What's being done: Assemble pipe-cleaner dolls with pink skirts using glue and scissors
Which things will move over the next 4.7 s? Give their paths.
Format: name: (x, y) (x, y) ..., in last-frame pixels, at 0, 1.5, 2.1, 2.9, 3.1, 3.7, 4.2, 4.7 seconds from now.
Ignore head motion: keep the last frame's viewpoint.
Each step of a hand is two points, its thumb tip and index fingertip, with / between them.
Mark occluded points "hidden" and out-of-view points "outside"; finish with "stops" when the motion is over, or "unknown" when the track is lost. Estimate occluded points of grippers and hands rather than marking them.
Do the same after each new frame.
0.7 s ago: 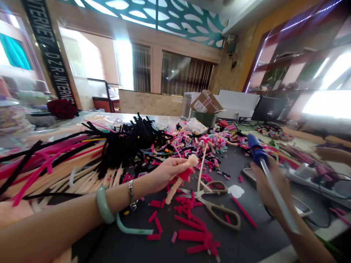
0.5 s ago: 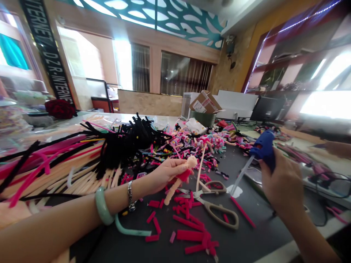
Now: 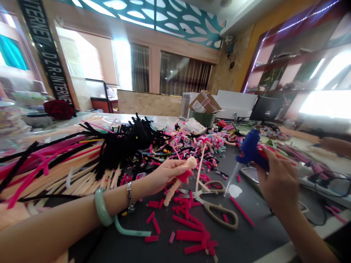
blue hot glue gun: (252, 150) (248, 151) (252, 152) (250, 152) (250, 152) (262, 149) (262, 157) (234, 174)
left hand: (188, 167)/(192, 174) (189, 167)/(192, 174) (188, 167)/(191, 173) (188, 168)/(191, 173) (189, 168)/(191, 173) (189, 167)/(192, 172) (192, 175)/(194, 178) (188, 166)/(181, 170)
right hand: (255, 161)/(265, 146) (256, 163)/(262, 147) (258, 162)/(263, 148) (255, 163)/(260, 151) (254, 164)/(259, 150) (261, 161)/(272, 146) (255, 168)/(253, 177) (232, 182)/(226, 173)

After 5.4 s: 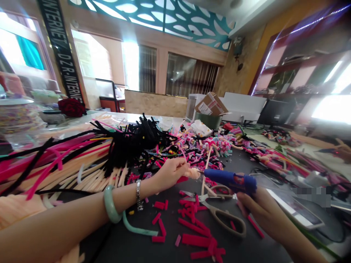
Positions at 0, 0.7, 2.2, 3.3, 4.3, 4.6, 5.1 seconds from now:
pipe-cleaner doll with pink skirt: (184, 177) (184, 175) (180, 175) (177, 172) (178, 171) (179, 172) (183, 173)
blue hot glue gun: (233, 181) (232, 181) (237, 183) (243, 170) (249, 177) stops
left hand: (191, 164)/(182, 174) (189, 163)/(181, 172) (189, 162)/(184, 171) (184, 160)/(184, 168) (184, 157)/(185, 169) (187, 157)/(184, 166) (189, 156)/(185, 166)
right hand: (234, 189)/(245, 211) (233, 190)/(245, 208) (239, 192)/(248, 218) (240, 177)/(247, 194) (244, 190)/(260, 200) (223, 199)/(228, 200) (219, 197)/(212, 193)

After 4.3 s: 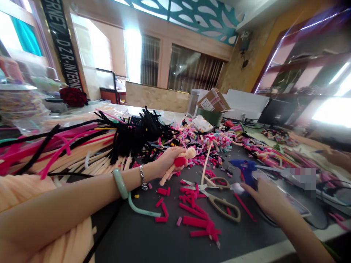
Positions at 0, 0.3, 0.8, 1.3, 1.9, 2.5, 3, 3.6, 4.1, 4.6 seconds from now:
pipe-cleaner doll with pink skirt: (180, 161) (181, 163) (185, 164) (183, 163) (193, 175) (196, 174) (202, 171) (202, 173) (203, 174) (201, 171)
short beige pipe-cleaner piece: (209, 180) (209, 180) (210, 180) (208, 177) (219, 172) (213, 178) (211, 178) (211, 182) (213, 184) (215, 183)
left hand: (186, 149)/(187, 161) (189, 149)/(187, 158) (192, 148)/(188, 157) (189, 147)/(190, 166) (201, 162)/(198, 169) (207, 167)/(197, 170) (207, 170)/(196, 169) stops
right hand: (241, 183)/(255, 191) (221, 189)/(226, 191) (218, 187)/(211, 184) (226, 186)/(222, 181) (227, 182)/(231, 185) (217, 187)/(220, 193) (214, 188)/(216, 195) (214, 189)/(220, 198) (213, 192)/(220, 200) (221, 186)/(221, 190)

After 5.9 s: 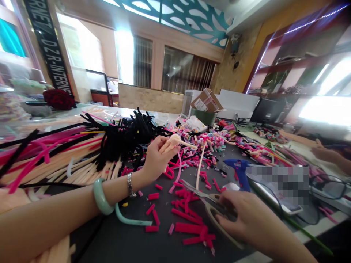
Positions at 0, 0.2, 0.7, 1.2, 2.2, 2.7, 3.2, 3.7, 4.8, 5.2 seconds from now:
pipe-cleaner doll with pink skirt: (171, 144) (167, 143) (171, 145) (179, 156) (178, 155) (181, 161) (180, 161) (180, 161) (180, 166) (181, 167)
grey-handled scissors: (214, 205) (218, 208) (214, 197) (207, 199) (211, 189) (214, 197) (221, 195) stops
short beige pipe-cleaner piece: (188, 145) (182, 138) (188, 145) (197, 159) (188, 155) (189, 165) (186, 164) (185, 164) (187, 169) (189, 171)
left hand: (180, 148)/(172, 146) (175, 143)/(168, 143) (178, 150)/(174, 145) (183, 161)/(178, 152) (183, 161)/(178, 152) (187, 166)/(183, 162) (189, 167)/(185, 163) (188, 168)/(184, 165) (179, 169)/(184, 169) (180, 168)/(185, 169)
right hand: (219, 213)/(224, 213) (221, 224)/(226, 222) (203, 247)/(205, 201) (207, 232)/(203, 210) (198, 198)/(209, 202) (217, 200)/(219, 203) (222, 221)/(226, 197) (218, 214)/(226, 187) (219, 209)/(226, 189) (221, 216)/(227, 191)

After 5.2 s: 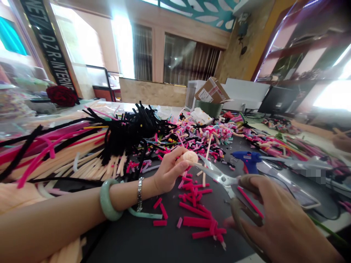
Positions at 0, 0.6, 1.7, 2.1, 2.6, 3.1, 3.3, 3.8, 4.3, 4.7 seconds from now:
pipe-cleaner doll with pink skirt: (188, 160) (188, 160) (188, 159) (188, 159) (186, 157) (185, 157) (185, 157) (182, 155) (181, 146) (193, 155)
grey-handled scissors: (232, 188) (232, 189) (233, 188) (232, 188) (232, 185) (233, 184) (233, 184) (232, 178) (227, 190) (225, 186)
short beige pipe-cleaner piece: (196, 164) (199, 166) (199, 163) (199, 164) (197, 159) (197, 158) (196, 158) (191, 152) (189, 141) (204, 152)
left hand: (187, 161)/(192, 162) (190, 160)/(192, 162) (196, 169)/(193, 162) (190, 163)/(191, 164) (186, 154)/(185, 162) (185, 152)/(185, 161) (185, 152)/(184, 161) (181, 146)/(186, 157) (177, 133)/(185, 144) (191, 137)/(196, 153)
right hand: (231, 210)/(239, 185) (231, 208)/(240, 187) (229, 207)/(240, 187) (229, 203)/(239, 189) (228, 203)/(240, 183) (228, 201)/(240, 182) (229, 201)/(241, 182) (220, 195)/(231, 180) (218, 210)/(223, 195) (225, 196)/(230, 183)

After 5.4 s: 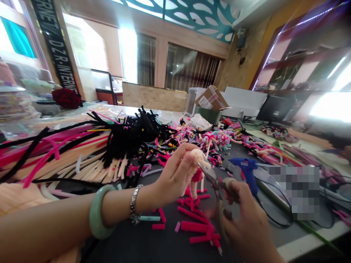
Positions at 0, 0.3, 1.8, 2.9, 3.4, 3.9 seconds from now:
grey-handled scissors: (221, 192) (221, 193) (217, 199) (217, 203) (220, 198) (222, 194)
right hand: (218, 200)/(223, 189) (219, 201)/(223, 190) (210, 211)/(210, 204) (202, 223)/(209, 209) (206, 214)/(214, 193) (209, 212)/(220, 192)

